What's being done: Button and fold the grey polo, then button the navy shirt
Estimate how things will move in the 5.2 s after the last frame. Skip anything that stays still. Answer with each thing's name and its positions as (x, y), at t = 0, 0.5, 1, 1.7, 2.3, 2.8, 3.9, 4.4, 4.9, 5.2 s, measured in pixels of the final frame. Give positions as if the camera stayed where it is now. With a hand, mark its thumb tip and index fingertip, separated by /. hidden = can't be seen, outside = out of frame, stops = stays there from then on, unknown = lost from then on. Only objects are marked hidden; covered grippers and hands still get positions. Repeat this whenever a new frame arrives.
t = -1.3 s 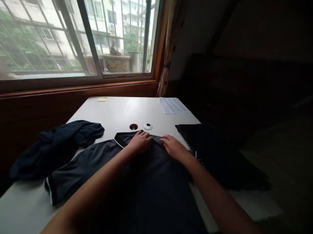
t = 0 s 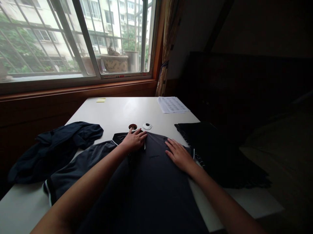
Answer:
left hand: (144, 141)/(148, 136) (163, 151)/(164, 144) (166, 150)/(164, 140) (162, 146)/(164, 138) (163, 151)/(167, 141) (145, 146)/(150, 142) (114, 147)/(114, 138) (113, 146)/(114, 138) (115, 148)/(117, 141) (117, 149)/(117, 140)
right hand: (167, 152)/(165, 142) (179, 152)/(183, 149) (188, 148)/(185, 143) (170, 157)/(169, 150) (179, 159)/(180, 148) (161, 148)/(162, 139) (148, 145)/(147, 137) (148, 141)/(146, 137) stops

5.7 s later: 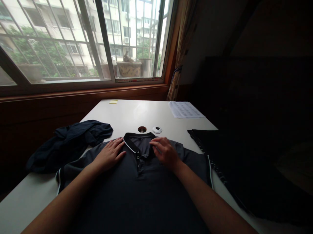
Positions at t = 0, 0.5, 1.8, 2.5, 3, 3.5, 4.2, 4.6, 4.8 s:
left hand: (125, 152)/(126, 142) (125, 152)/(126, 142) (138, 168)/(138, 168) stops
right hand: (154, 148)/(149, 144) (145, 168)/(138, 167) (144, 164)/(145, 166) (144, 164)/(144, 166) (144, 164)/(145, 163) (144, 166)/(145, 166) (143, 166)/(142, 166) stops

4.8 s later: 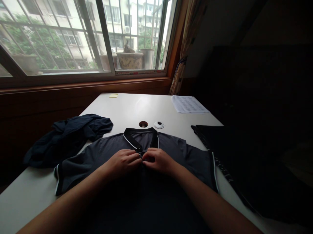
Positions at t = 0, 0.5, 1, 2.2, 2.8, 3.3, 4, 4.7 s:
right hand: (144, 163)/(143, 161) (145, 164)/(143, 162) (144, 165)/(143, 162) (145, 165)/(144, 162) (146, 161)/(143, 160) (146, 158)/(143, 157) (150, 151)/(145, 151) (150, 148)/(149, 147)

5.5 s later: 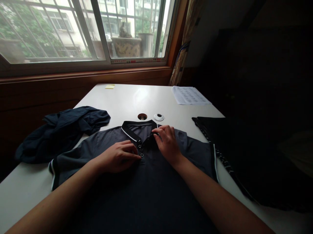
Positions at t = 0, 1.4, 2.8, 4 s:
left hand: (134, 161)/(143, 160) (133, 157)/(141, 157) (133, 158)/(145, 157) (138, 158)/(140, 153)

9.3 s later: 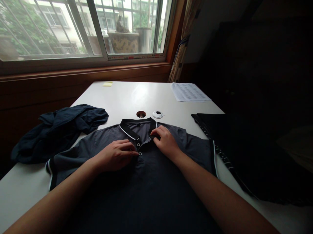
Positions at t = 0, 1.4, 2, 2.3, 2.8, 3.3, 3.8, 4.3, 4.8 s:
left hand: (131, 156)/(140, 156) (136, 155)/(136, 156) (129, 149)/(139, 148) (129, 148)/(139, 146) (129, 148)/(139, 145) (130, 148)/(139, 144) (130, 147)/(140, 143) (134, 149)/(141, 146) (137, 148)/(141, 147)
right hand: (157, 138)/(151, 136) (156, 138)/(152, 136) (156, 138)/(150, 134) (149, 142)/(144, 140) (145, 145)/(142, 143) (145, 145)/(143, 144) (146, 143)/(144, 142) (146, 145)/(143, 146) (145, 145)/(143, 145)

